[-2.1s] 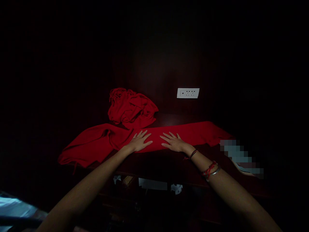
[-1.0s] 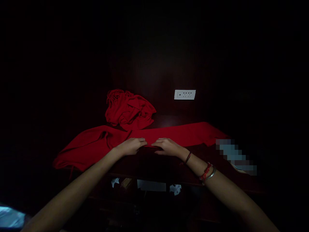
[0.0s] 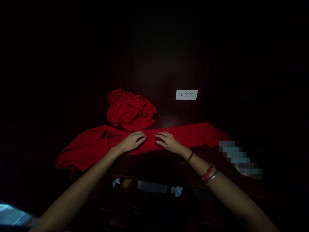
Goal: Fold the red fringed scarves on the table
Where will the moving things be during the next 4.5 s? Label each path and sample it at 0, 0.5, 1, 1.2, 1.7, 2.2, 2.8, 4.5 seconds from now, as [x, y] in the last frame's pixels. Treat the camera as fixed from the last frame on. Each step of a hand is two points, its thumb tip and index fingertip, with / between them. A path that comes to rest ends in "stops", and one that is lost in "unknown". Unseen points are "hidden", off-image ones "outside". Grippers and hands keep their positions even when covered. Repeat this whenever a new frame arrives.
left hand: [147, 140]/[149, 139] [151, 145]/[151, 136] stops
right hand: [157, 144]/[155, 138] [163, 142]/[163, 134] [183, 138]/[182, 132] [183, 143]/[181, 135] [195, 144]/[195, 137] [196, 144]/[197, 135] [188, 137]/[190, 132] [195, 128]/[198, 124]

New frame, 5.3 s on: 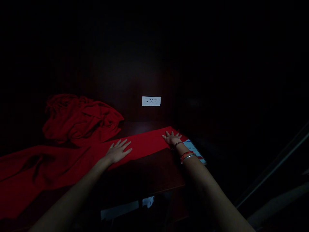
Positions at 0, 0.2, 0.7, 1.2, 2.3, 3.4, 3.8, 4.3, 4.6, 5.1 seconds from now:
long red fringed scarf: [92, 159] [92, 159] [92, 159] [92, 159] [103, 141] [115, 146] [103, 151] [96, 148] [95, 147] [96, 151]
left hand: [131, 150]/[130, 142] [127, 150]/[126, 142] [129, 151]/[128, 142] [121, 144]/[121, 139] [124, 118]/[127, 113] [158, 144]/[156, 134] [137, 155]/[140, 146] [118, 148]/[129, 142] [112, 147]/[118, 145] [131, 147]/[139, 141]
right hand: [162, 135]/[167, 132] [163, 135]/[167, 131] [156, 137]/[159, 132] [144, 156]/[142, 146] [145, 136]/[137, 131] [176, 137]/[170, 134] [168, 140]/[167, 141] [165, 137]/[163, 137] [158, 147]/[158, 145] [162, 143]/[160, 143]

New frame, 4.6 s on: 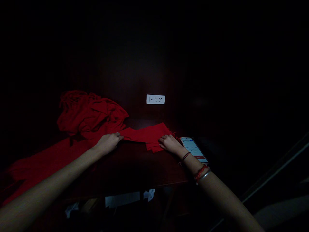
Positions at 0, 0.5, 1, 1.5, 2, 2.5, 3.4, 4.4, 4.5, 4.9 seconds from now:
long red fringed scarf: [102, 140] [103, 144] [105, 147] [106, 146] [108, 144] [103, 144] [104, 145] stops
left hand: [117, 141]/[122, 140] [135, 142]/[142, 137] [131, 148]/[136, 147] [125, 155]/[133, 145] [136, 138]/[135, 133] [113, 154]/[119, 152] [135, 151]/[136, 148] [137, 149]/[137, 152] [138, 144]/[140, 145] [140, 153]/[138, 141]
right hand: [160, 144]/[161, 142] [164, 140]/[162, 140] [173, 144]/[170, 144] [169, 136]/[167, 136] [156, 133]/[161, 129] [159, 132]/[163, 128] [145, 144]/[141, 140] [147, 150]/[146, 151] [147, 149]/[145, 150] unknown

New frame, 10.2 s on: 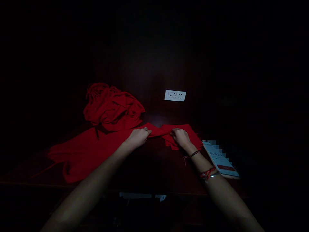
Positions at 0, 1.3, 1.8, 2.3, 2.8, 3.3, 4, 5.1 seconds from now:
long red fringed scarf: [127, 138] [125, 125] [135, 139] [133, 138] [133, 136] [134, 136] [134, 135] [138, 137]
left hand: [147, 136]/[149, 135] [64, 102]/[66, 100] [105, 142]/[110, 129] [155, 131]/[157, 129] [156, 133]/[154, 132] [155, 133]/[153, 134] [149, 131]/[150, 131] [151, 131]/[150, 130]
right hand: [171, 133]/[171, 133] [171, 129]/[170, 130] [171, 131]/[171, 132] [171, 129]/[170, 128] [166, 133]/[165, 132] [164, 134]/[163, 135] [165, 133]/[165, 134] [163, 134]/[162, 132]

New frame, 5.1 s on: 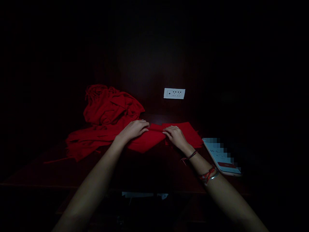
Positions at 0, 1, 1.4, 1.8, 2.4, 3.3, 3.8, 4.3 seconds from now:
long red fringed scarf: [137, 137] [140, 138] [140, 138] [140, 138] [143, 138] [149, 138] [152, 140] [155, 139]
left hand: [149, 130]/[149, 129] [150, 129]/[150, 129] [151, 130]/[151, 129] [150, 128]/[149, 128] [149, 128]/[149, 128] [150, 129]/[149, 128] [155, 132]/[154, 131] [153, 130]/[156, 128]

